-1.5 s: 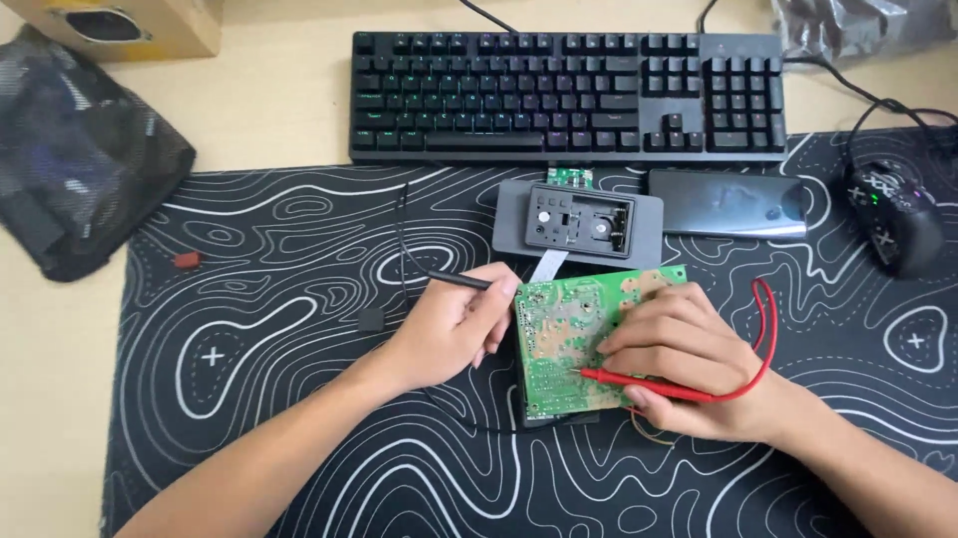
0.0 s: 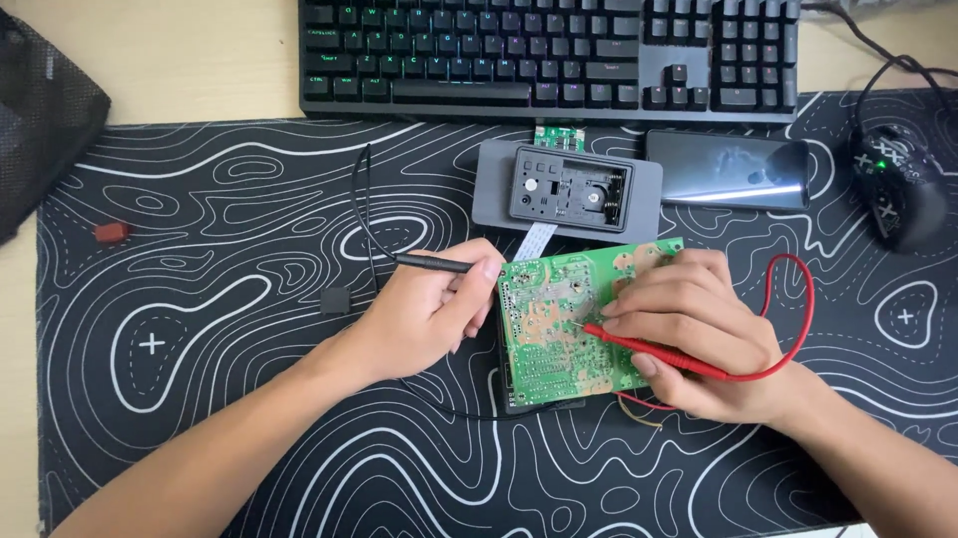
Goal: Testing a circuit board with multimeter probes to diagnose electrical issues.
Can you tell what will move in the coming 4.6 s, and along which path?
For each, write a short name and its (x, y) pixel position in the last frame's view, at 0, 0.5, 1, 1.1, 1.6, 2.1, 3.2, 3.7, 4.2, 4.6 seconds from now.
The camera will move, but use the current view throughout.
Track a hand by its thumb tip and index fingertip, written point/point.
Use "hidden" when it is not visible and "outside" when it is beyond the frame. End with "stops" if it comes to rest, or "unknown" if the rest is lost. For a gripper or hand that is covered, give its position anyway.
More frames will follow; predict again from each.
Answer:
red multimeter probe: (659, 353) (642, 348) (635, 346) (634, 347) (637, 354) (639, 365) (650, 367) (669, 367) (689, 361) (699, 364)
right hand: (633, 351)/(613, 327) (619, 345)/(594, 322) (621, 348)/(589, 325) (619, 348)/(589, 325) (619, 356)/(592, 334) (621, 366)/(592, 346) (627, 367)/(603, 348) (643, 368)/(623, 352) (663, 356)/(646, 348) (676, 354)/(659, 354)

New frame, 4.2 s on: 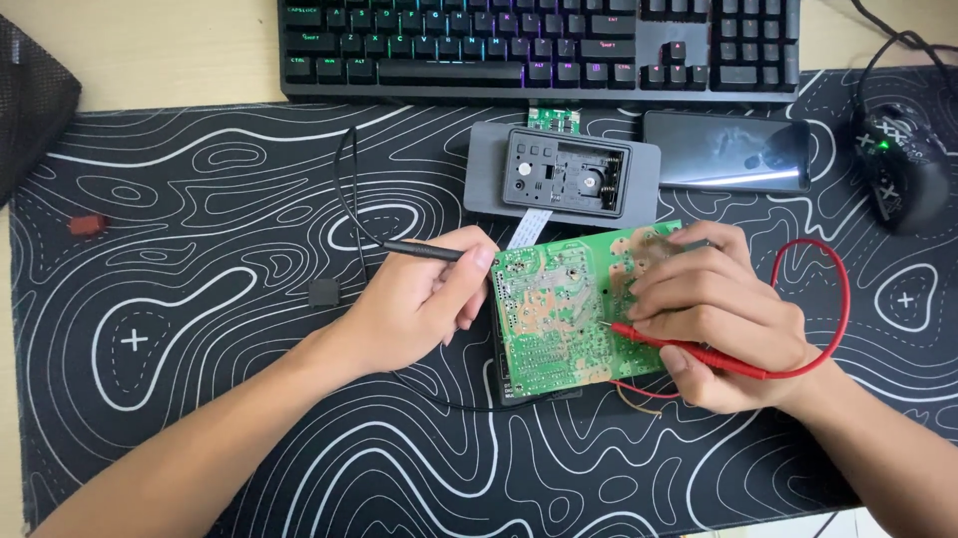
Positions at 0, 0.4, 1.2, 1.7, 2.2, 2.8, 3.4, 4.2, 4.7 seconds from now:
red multimeter probe: (689, 350) (699, 352) (700, 353) (698, 354) (697, 348) (687, 340) (669, 338) (681, 348) (693, 341)
left hand: (483, 253)/(484, 293) (486, 253)/(491, 286) (485, 249)/(490, 288) (482, 245)/(462, 307) (482, 249)/(460, 315) (484, 247)/(464, 311) (481, 243)/(486, 289) (481, 242)/(484, 302) (482, 250)/(502, 276)
right hand: (662, 345)/(644, 337) (675, 343)/(657, 343) (682, 340)/(660, 338) (676, 339)/(658, 342) (678, 335)/(649, 334) (664, 327)/(638, 321) (621, 328)/(628, 323) (632, 333)/(619, 322) (644, 324)/(626, 314)

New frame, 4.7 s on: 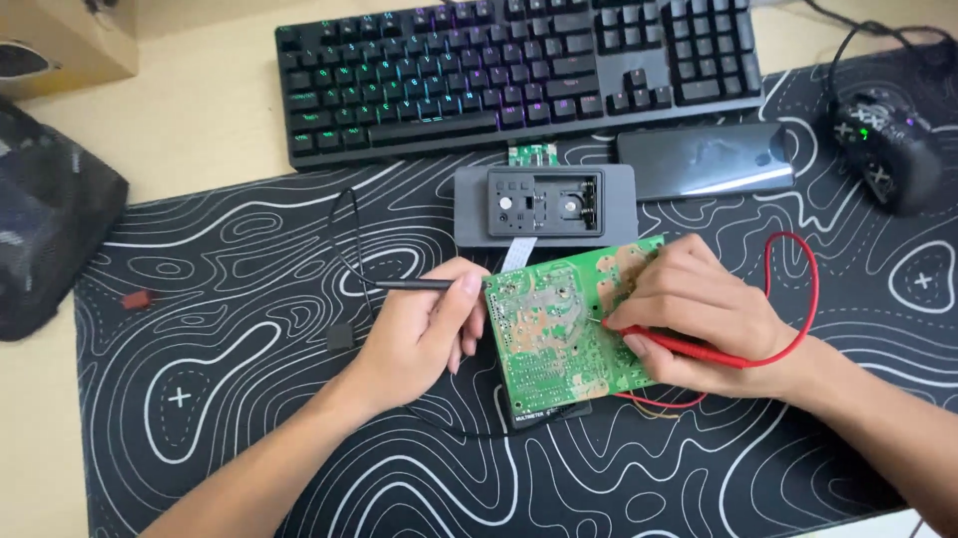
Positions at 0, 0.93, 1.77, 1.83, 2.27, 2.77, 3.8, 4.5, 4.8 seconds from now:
red multimeter probe: (675, 345) (664, 333) (680, 337) (680, 337) (691, 347) (695, 359) (758, 277) (727, 302) (723, 302)
black multimeter probe: (425, 284) (428, 283) (423, 282) (423, 283) (420, 283) (420, 284) (391, 276) (408, 284) (412, 278)
left hand: (471, 280)/(495, 303) (468, 279)/(492, 303) (470, 282)/(492, 305) (470, 282)/(493, 306) (469, 281)/(491, 306) (469, 282)/(490, 307) (451, 269)/(467, 274) (466, 280)/(477, 289) (467, 284)/(476, 288)
right hand: (626, 334)/(610, 326) (623, 344)/(615, 336) (638, 340)/(637, 347) (639, 341)/(638, 347) (648, 341)/(647, 351) (649, 346)/(654, 359) (702, 270)/(705, 293) (675, 291)/(679, 304) (669, 291)/(661, 294)

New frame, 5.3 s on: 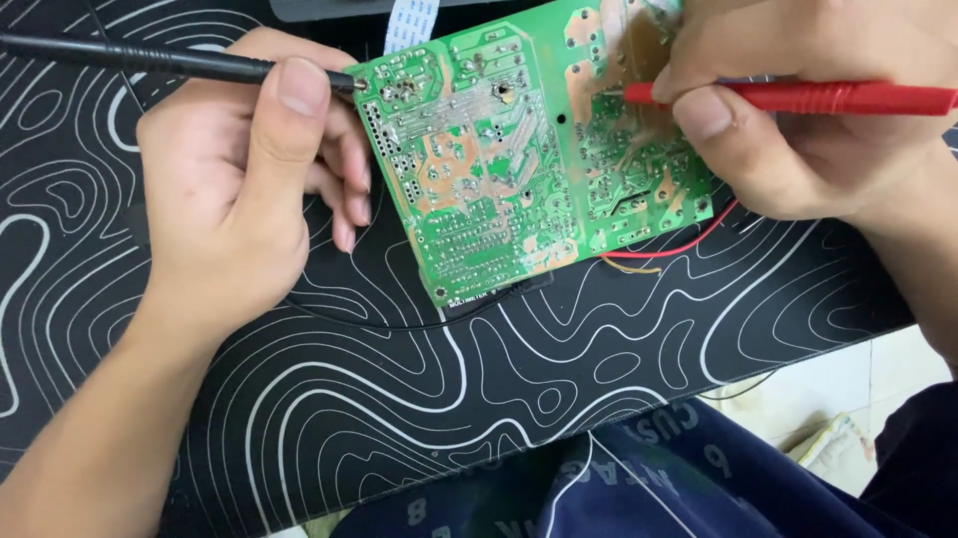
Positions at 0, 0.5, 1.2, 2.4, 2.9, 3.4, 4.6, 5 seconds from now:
green circuit board: (548, 142) (552, 143) (548, 140) (549, 140) (548, 141) (547, 135) (550, 162) (547, 152)
red multimeter probe: (790, 97) (773, 120) (749, 92) (756, 45) (797, 29) (844, 11) (782, 126) (787, 164)
black multimeter probe: (195, 63) (194, 63) (190, 62) (186, 65) (186, 65) (185, 64) (232, 79) (238, 75)
left hand: (307, 69)/(353, 77) (310, 73)/(354, 77) (307, 72)/(354, 82) (305, 75)/(357, 85) (305, 75)/(355, 82) (308, 71)/(364, 96) (328, 89)/(385, 131) (332, 81)/(393, 141)
right hand: (685, 95)/(674, 115) (669, 94)/(661, 107) (663, 68)/(649, 85) (668, 18)/(650, 39) unknown

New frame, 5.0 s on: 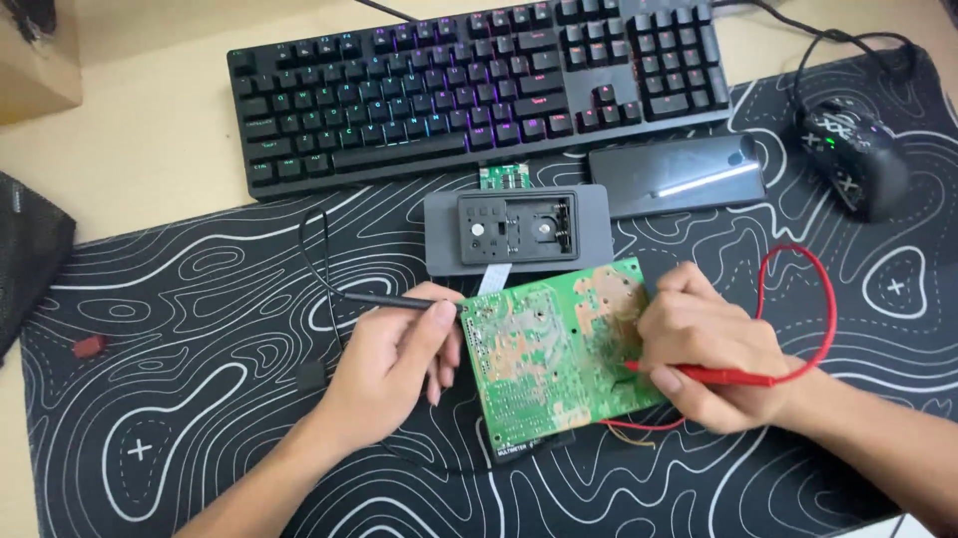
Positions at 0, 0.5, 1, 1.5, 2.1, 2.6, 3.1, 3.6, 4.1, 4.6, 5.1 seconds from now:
red multimeter probe: (700, 374) (702, 369) (696, 373) (679, 377) (659, 382) (680, 380) (690, 380) (690, 378) (691, 377) (699, 366) (700, 371)
right hand: (657, 369)/(647, 377) (655, 365)/(645, 368) (651, 369)/(640, 370) (636, 372)/(627, 370) (632, 383)/(608, 368) (662, 381)/(631, 372) (669, 375)/(642, 374) (669, 372)/(643, 373) (666, 374)/(639, 369) (676, 361)/(653, 361) (676, 363)/(652, 363)

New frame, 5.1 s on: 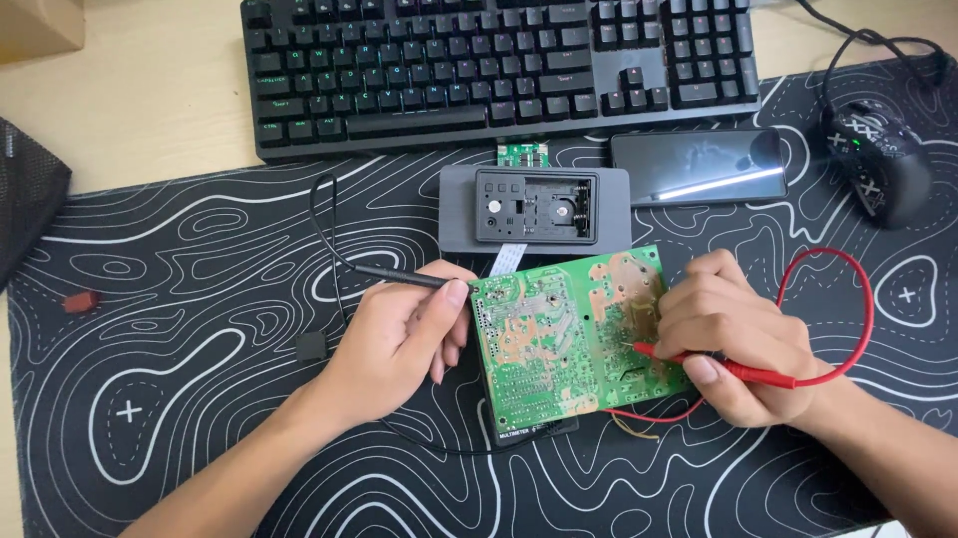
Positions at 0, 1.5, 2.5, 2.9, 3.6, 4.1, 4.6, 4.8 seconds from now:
red multimeter probe: (716, 365) (642, 384) (651, 405) (648, 405) (660, 397) (672, 388) (692, 373) (698, 369)
right hand: (693, 355)/(665, 356) (645, 403)/(597, 365) (654, 424)/(604, 393) (626, 415)/(599, 396) (637, 403)/(610, 384) (648, 389)/(623, 372) (668, 371)/(642, 362) (675, 364)/(647, 358)

